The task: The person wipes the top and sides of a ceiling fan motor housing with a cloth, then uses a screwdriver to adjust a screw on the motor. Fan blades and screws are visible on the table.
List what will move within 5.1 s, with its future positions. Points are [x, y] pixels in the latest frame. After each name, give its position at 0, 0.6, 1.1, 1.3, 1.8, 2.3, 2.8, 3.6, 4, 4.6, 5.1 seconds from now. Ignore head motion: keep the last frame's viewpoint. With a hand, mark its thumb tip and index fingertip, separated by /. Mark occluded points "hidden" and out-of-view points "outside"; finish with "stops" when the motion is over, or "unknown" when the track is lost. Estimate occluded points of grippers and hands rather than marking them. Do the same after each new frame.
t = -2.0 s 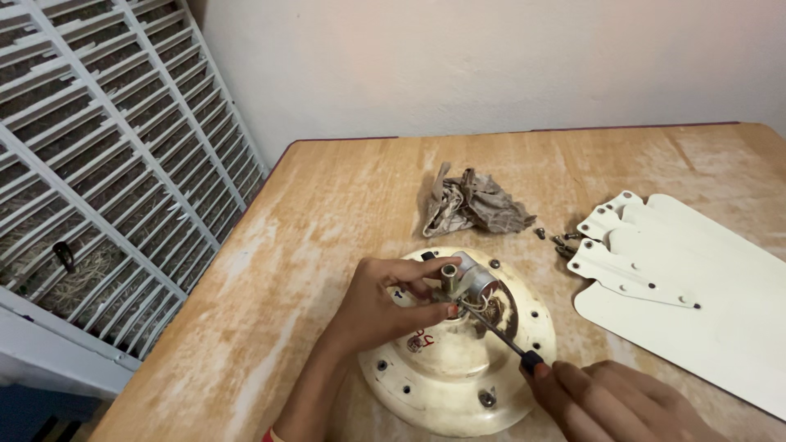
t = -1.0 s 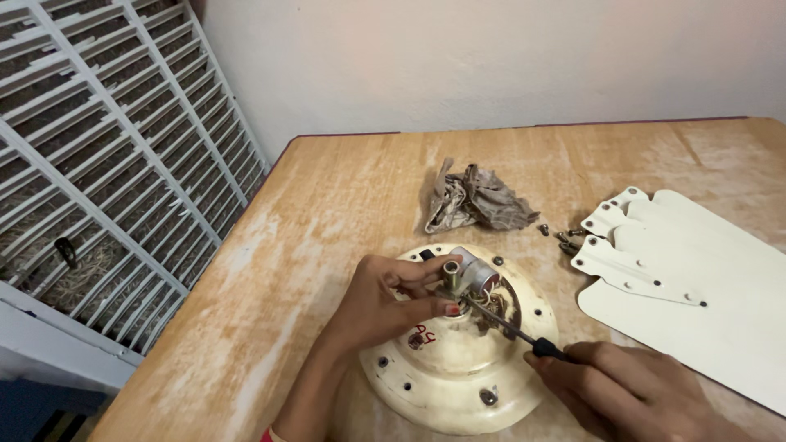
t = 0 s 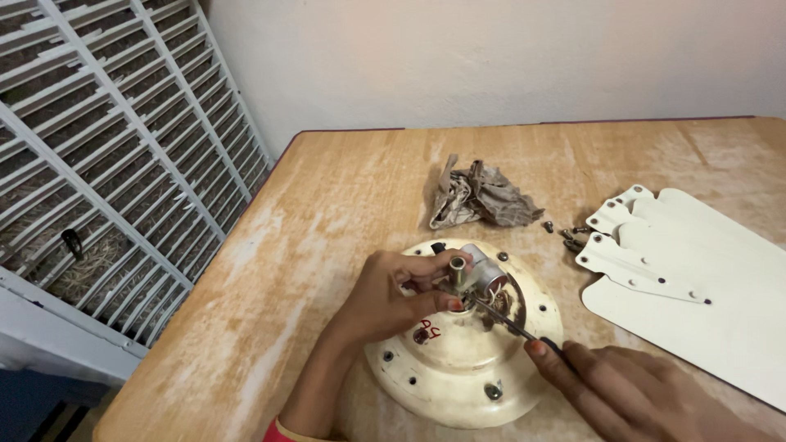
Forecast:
black-handled screwdriver: [532, 339] [526, 343] [532, 339] [534, 336] [538, 339] [537, 337] [535, 337] [525, 333] [521, 326] [521, 332] [526, 336]
right hand: [582, 403]/[548, 352] [547, 384]/[540, 345] [545, 361]/[557, 315] [546, 362]/[564, 336] [552, 368]/[563, 337] [552, 365]/[563, 337] [545, 362]/[556, 339] [561, 366]/[548, 332] [582, 360]/[544, 323] [559, 379]/[538, 339] [566, 385]/[534, 335]

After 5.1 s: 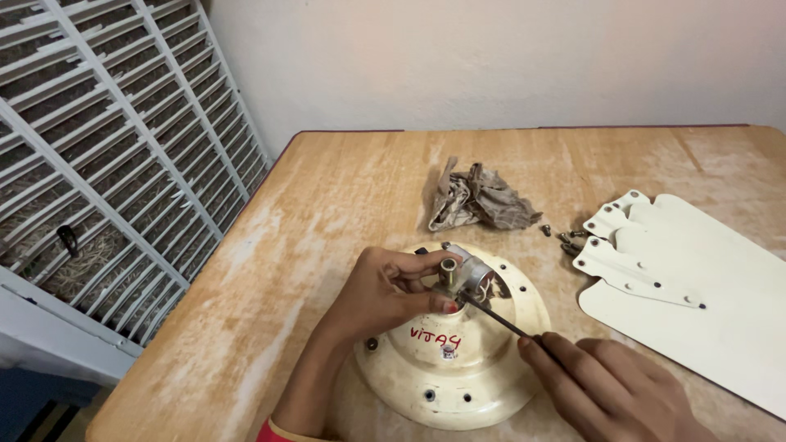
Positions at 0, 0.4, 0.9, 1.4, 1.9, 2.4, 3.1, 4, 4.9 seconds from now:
right hand: [564, 384]/[533, 334] [536, 357]/[539, 324] [540, 358]/[540, 324] [541, 360]/[541, 320] [538, 365]/[536, 320] [541, 358]/[541, 321] [551, 362]/[542, 333] [536, 362]/[544, 328] [537, 366]/[542, 332]

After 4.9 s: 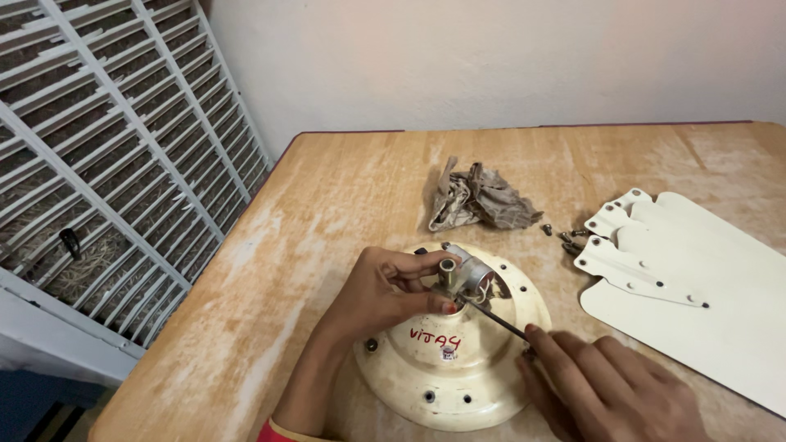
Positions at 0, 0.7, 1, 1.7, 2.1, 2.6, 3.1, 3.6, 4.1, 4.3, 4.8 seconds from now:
right hand: [536, 367]/[541, 332] [540, 370]/[537, 331] [561, 378]/[536, 332] [555, 373]/[540, 337] [556, 381]/[538, 345] [570, 393]/[530, 350] [575, 378]/[529, 352] [538, 365]/[544, 335] [570, 388]/[534, 343] [564, 395]/[537, 341] [563, 393]/[536, 340]

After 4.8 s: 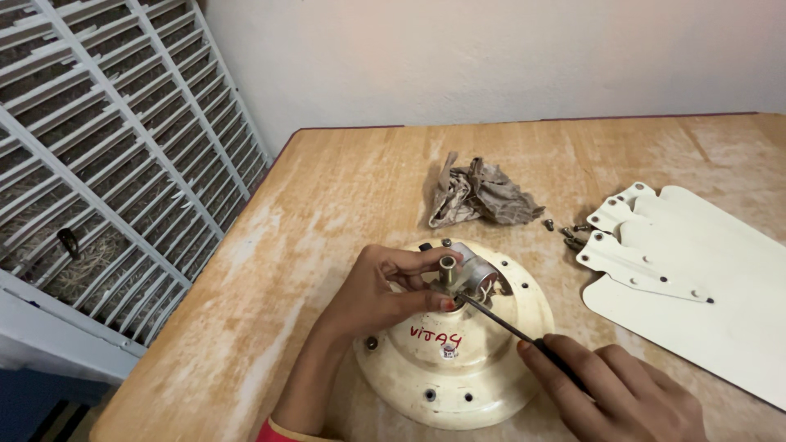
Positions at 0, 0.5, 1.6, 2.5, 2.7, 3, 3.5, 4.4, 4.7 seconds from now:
left hand: [449, 306]/[456, 257] [449, 308]/[456, 260] [449, 306]/[454, 261] [448, 306]/[444, 270] stops
right hand: [565, 391]/[537, 338] [562, 381]/[540, 335] [554, 394]/[533, 347] [561, 380]/[540, 342] [556, 386]/[531, 345] [538, 369]/[540, 331] stops

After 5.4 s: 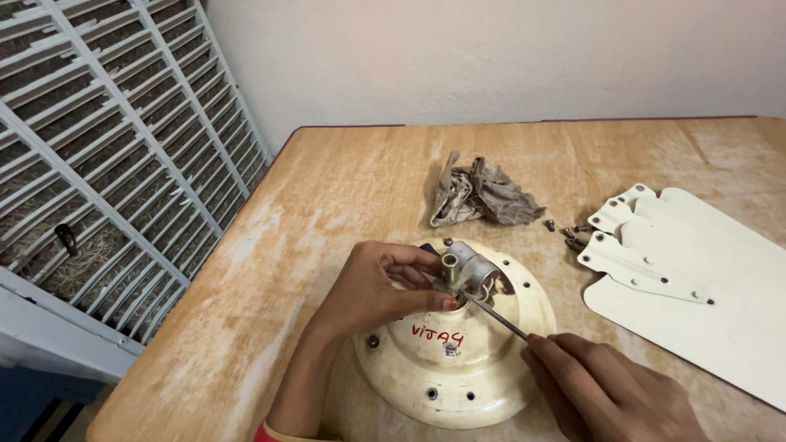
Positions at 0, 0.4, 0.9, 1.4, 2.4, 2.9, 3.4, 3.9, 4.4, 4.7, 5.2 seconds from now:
right hand: [537, 369]/[543, 344] [571, 382]/[538, 344] [572, 372]/[544, 328] [547, 381]/[535, 333] [552, 373]/[545, 340] [543, 370]/[548, 340] [549, 360]/[559, 335] [572, 383]/[547, 338] [556, 377]/[543, 340] [572, 382]/[540, 335] [550, 376]/[535, 331]

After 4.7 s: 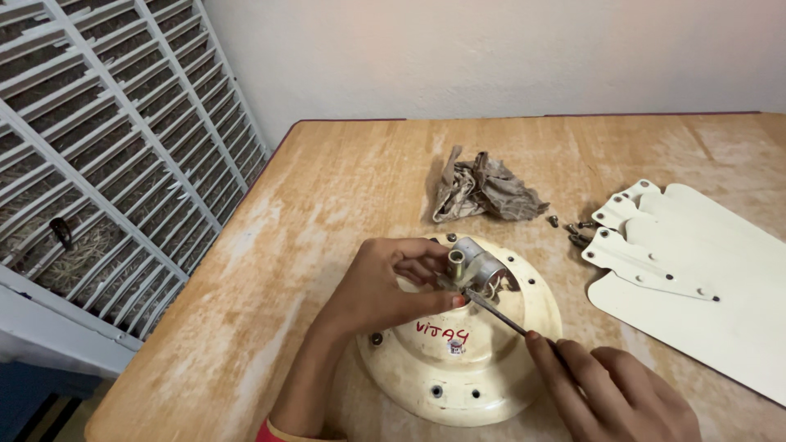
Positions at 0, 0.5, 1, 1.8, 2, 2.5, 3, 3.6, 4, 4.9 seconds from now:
right hand: [574, 376]/[543, 329] [552, 371]/[537, 326] [559, 379]/[550, 330] [551, 368]/[556, 333] [569, 395]/[546, 340] [550, 373]/[546, 329] [576, 383]/[535, 344] [581, 393]/[536, 347] [564, 385]/[537, 339] [553, 368]/[548, 321]

